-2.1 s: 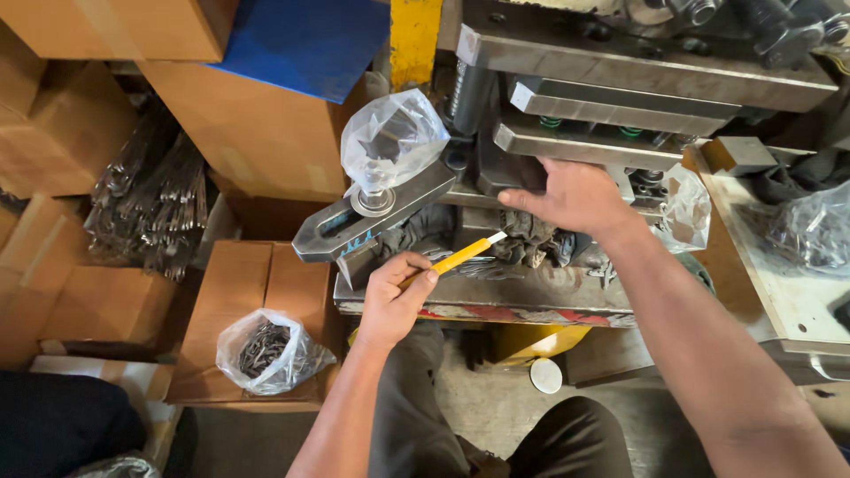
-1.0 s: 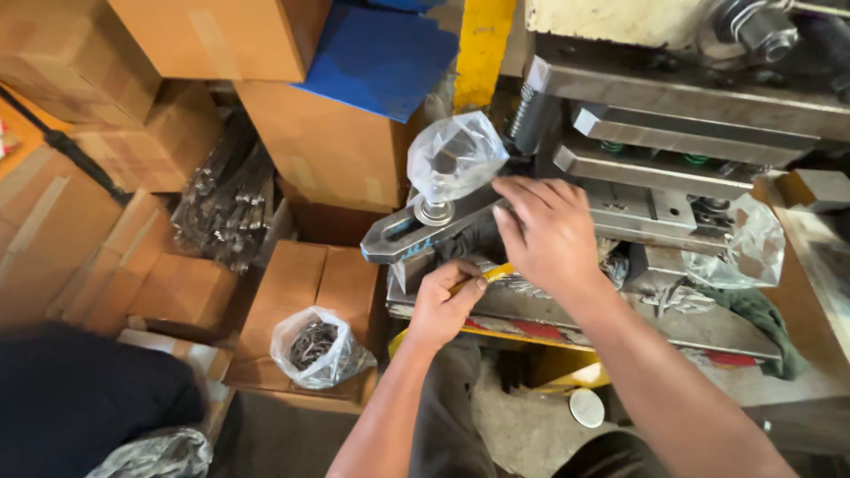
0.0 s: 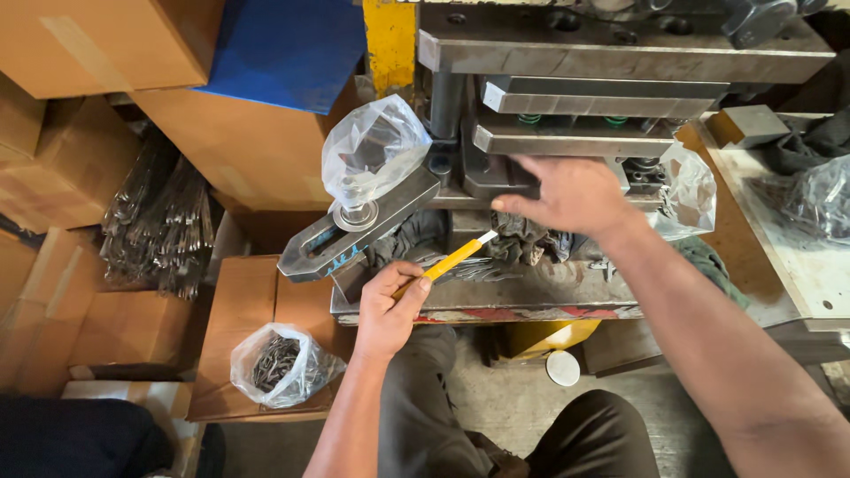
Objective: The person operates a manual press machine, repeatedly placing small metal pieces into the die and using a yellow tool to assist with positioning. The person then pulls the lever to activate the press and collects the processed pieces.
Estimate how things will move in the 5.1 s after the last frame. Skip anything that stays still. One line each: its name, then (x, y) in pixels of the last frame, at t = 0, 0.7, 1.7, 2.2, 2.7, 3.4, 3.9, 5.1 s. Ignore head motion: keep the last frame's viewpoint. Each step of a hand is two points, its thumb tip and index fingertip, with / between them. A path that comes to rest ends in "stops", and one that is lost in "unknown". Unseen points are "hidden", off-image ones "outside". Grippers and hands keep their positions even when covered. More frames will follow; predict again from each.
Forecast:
right hand: (498, 210)/(518, 160) (496, 188)/(500, 181) (491, 203)/(505, 135) (505, 205)/(517, 165) (518, 287)/(518, 278) (542, 245)/(548, 233) (494, 191)/(515, 146) (488, 190)/(507, 126)

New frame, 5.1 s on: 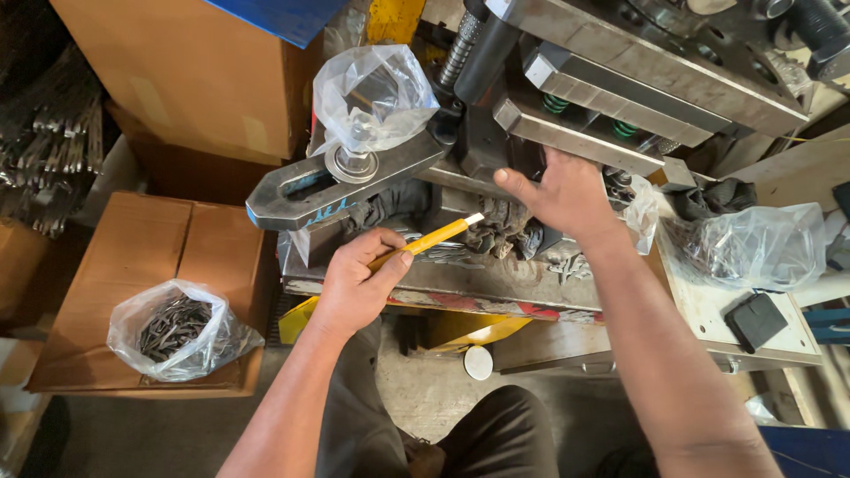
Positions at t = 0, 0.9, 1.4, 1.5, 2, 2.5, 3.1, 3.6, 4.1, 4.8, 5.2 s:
yellow tool with metal tip: (428, 240) (433, 245) (555, 185) (563, 179) (557, 180) (533, 163) (529, 171) (543, 180) (542, 173) (468, 224) (430, 230)
left hand: (407, 258)/(405, 256) (408, 265)/(406, 257) (537, 197)/(534, 193) (553, 183)/(549, 180) (540, 189)/(540, 186) (525, 163)/(521, 159) (519, 181)/(514, 174) (532, 183)/(529, 182) (532, 174)/(526, 170) (455, 252)/(447, 232) (419, 256)/(413, 238)
right hand: (497, 180)/(528, 122) (493, 199)/(529, 142) (556, 277)/(558, 260) (551, 283)/(553, 266) (562, 290)/(564, 269) (561, 292)/(564, 271) (556, 298)/(561, 278) (558, 300)/(564, 280) (555, 301)/(561, 283) (586, 285)/(591, 266) (571, 214)/(612, 160)

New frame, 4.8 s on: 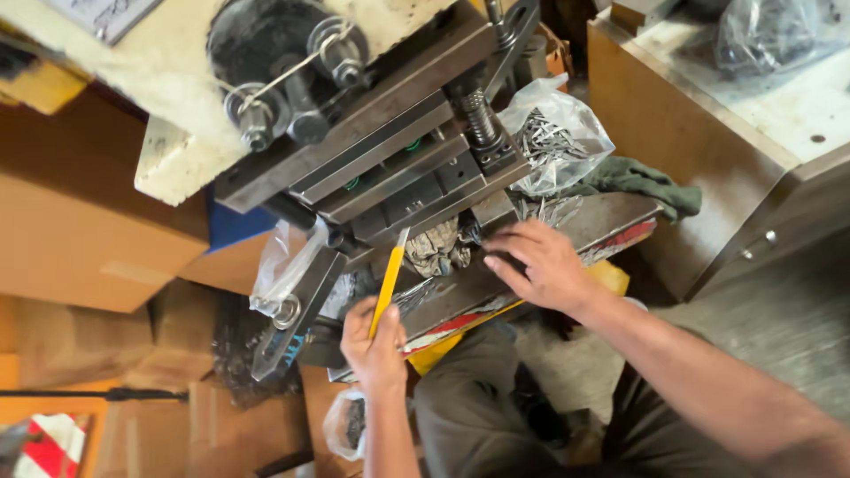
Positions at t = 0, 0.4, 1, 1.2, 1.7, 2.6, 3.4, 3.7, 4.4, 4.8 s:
yellow tool with metal tip: (389, 281) (385, 296) (396, 296) (397, 297) (395, 297) (396, 296) (398, 297) (392, 302) (384, 304) (385, 306)
small thin metal strip: hidden hidden hidden hidden (442, 167) (427, 177) (427, 178) hidden hidden hidden
left hand: (392, 309)/(378, 300) (389, 321)/(378, 311) (396, 321)/(385, 311) (398, 322)/(387, 311) (395, 322)/(385, 311) (397, 321)/(386, 309) (399, 321)/(392, 310) (395, 323)/(384, 312) (387, 328)/(379, 314) (387, 328)/(380, 315)
right hand: (485, 265)/(484, 243) (416, 233)/(411, 167) (436, 233)/(433, 171) (469, 196)/(464, 159) (462, 185)/(455, 178) (450, 198)/(428, 179) (442, 216)/(434, 175) (412, 227)/(412, 160) (408, 200)/(428, 144) (390, 200)/(394, 148)

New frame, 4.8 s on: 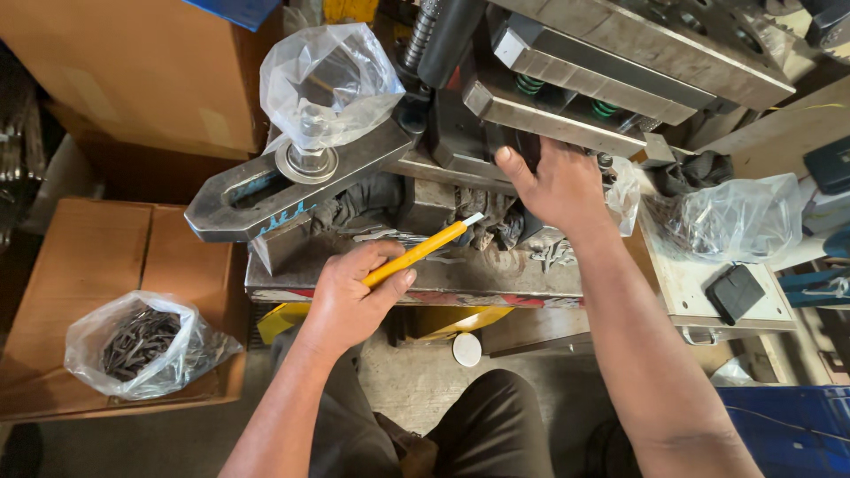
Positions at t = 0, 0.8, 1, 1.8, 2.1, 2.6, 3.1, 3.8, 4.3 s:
yellow tool with metal tip: (421, 251) (421, 243) stops
small thin metal strip: hidden hidden hidden (586, 265) (565, 184) hidden hidden hidden hidden
right hand: (501, 152)/(535, 108) (581, 265)/(585, 255) (564, 277)/(578, 257) (582, 261)/(588, 258) (575, 199)/(582, 192) (503, 150)/(539, 109) (508, 133)/(530, 98) (512, 152)/(553, 106) (515, 170)/(564, 115)

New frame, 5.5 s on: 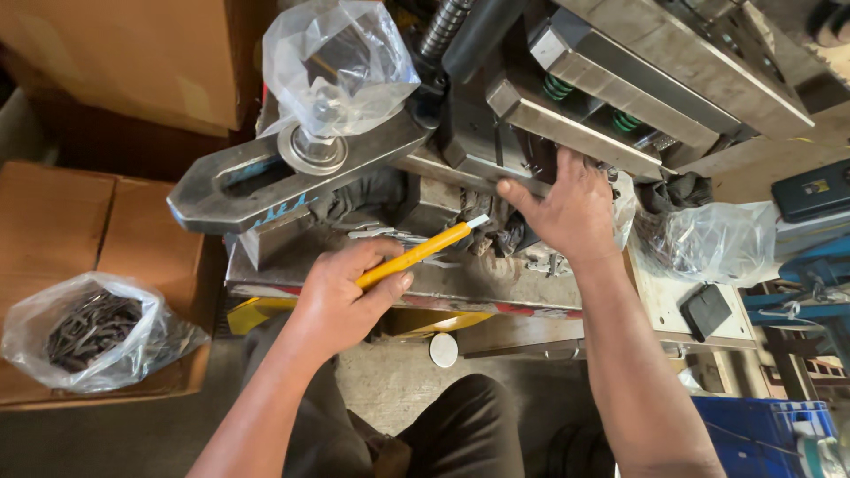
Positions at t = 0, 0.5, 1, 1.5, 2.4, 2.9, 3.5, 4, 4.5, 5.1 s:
yellow tool with metal tip: (421, 251) (417, 251) (419, 245) (413, 233) (401, 225) (400, 224) (408, 224) (470, 196) (518, 171) (426, 207)
left hand: (405, 280)/(399, 255) (403, 278)/(399, 258) (405, 274)/(400, 253) (397, 260)/(393, 241) (381, 250)/(378, 230) (379, 251)/(374, 232) (377, 247)/(377, 234) (432, 223)/(432, 212) (510, 176)/(507, 172) (392, 237)/(394, 224)
right hand: (499, 189)/(569, 133) (506, 189)/(574, 137) (515, 190)/(567, 133) (521, 231)/(554, 191) (508, 260)/(502, 263) (511, 267)/(508, 268) (513, 271)/(508, 273) (505, 275)/(502, 277) (511, 288)/(510, 282) (551, 234)/(598, 178)

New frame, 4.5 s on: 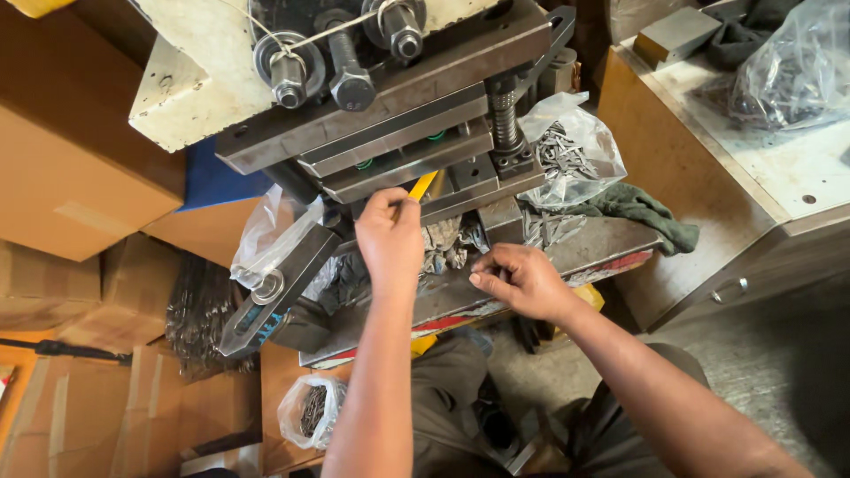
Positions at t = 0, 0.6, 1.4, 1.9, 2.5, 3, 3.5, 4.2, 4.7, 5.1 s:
yellow tool with metal tip: (418, 190) (374, 263) (382, 278) (392, 204) (404, 194) (398, 253) (369, 287) (370, 288) (375, 290) (366, 293)
left hand: (412, 199)/(412, 197) (361, 298)/(356, 289) (369, 309)/(364, 298) (384, 216)/(383, 214) (398, 196)/(397, 204) (381, 285)/(376, 277) (358, 313)/(352, 303) (362, 313)/(357, 303) (369, 314)/(364, 303) (363, 316)/(360, 306)
right hand: (476, 280)/(481, 272) (455, 225)/(459, 156) (592, 151)/(588, 146) (560, 234)/(561, 224) (554, 235)/(557, 224) (536, 236)/(539, 218) (411, 216)/(415, 160) (453, 186)/(451, 179) (457, 219)/(449, 179) (411, 215)/(416, 153)

